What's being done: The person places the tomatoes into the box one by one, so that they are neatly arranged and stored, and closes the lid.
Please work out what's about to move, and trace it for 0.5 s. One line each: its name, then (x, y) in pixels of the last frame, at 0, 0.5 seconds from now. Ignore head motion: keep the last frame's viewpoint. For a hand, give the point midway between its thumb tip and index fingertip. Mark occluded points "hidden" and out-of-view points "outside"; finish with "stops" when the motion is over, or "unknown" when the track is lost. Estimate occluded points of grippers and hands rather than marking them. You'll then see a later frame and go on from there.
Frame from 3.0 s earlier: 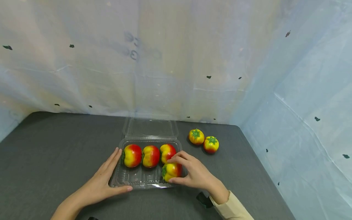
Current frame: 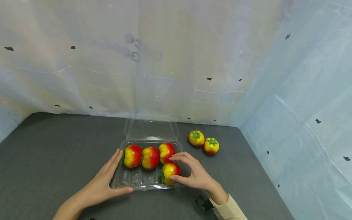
right hand: (168, 169) (180, 153)

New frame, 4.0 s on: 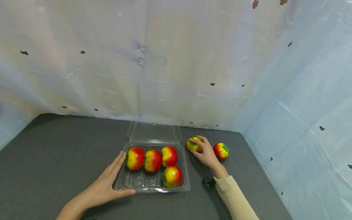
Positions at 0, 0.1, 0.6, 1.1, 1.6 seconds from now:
red-yellow tomato: (194, 145) (194, 145) (194, 144) (193, 144) (187, 146)
right hand: (188, 146) (188, 146) (188, 147) (187, 147) (181, 148)

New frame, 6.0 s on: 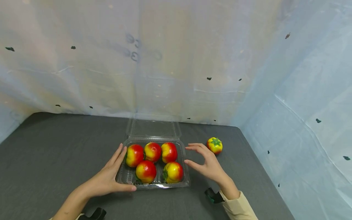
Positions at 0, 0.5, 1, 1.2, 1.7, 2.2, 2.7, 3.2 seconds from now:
red-yellow tomato: (215, 146) (215, 146) (214, 146) (215, 146) (215, 146) (213, 145) (210, 146) (206, 144)
right hand: (183, 157) (198, 149) (207, 144) (209, 144) (210, 145) (209, 145) (206, 146) (202, 145)

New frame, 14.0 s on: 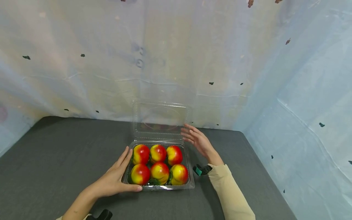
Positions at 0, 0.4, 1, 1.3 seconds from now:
left hand: (133, 167) (134, 165) (134, 162) (126, 141)

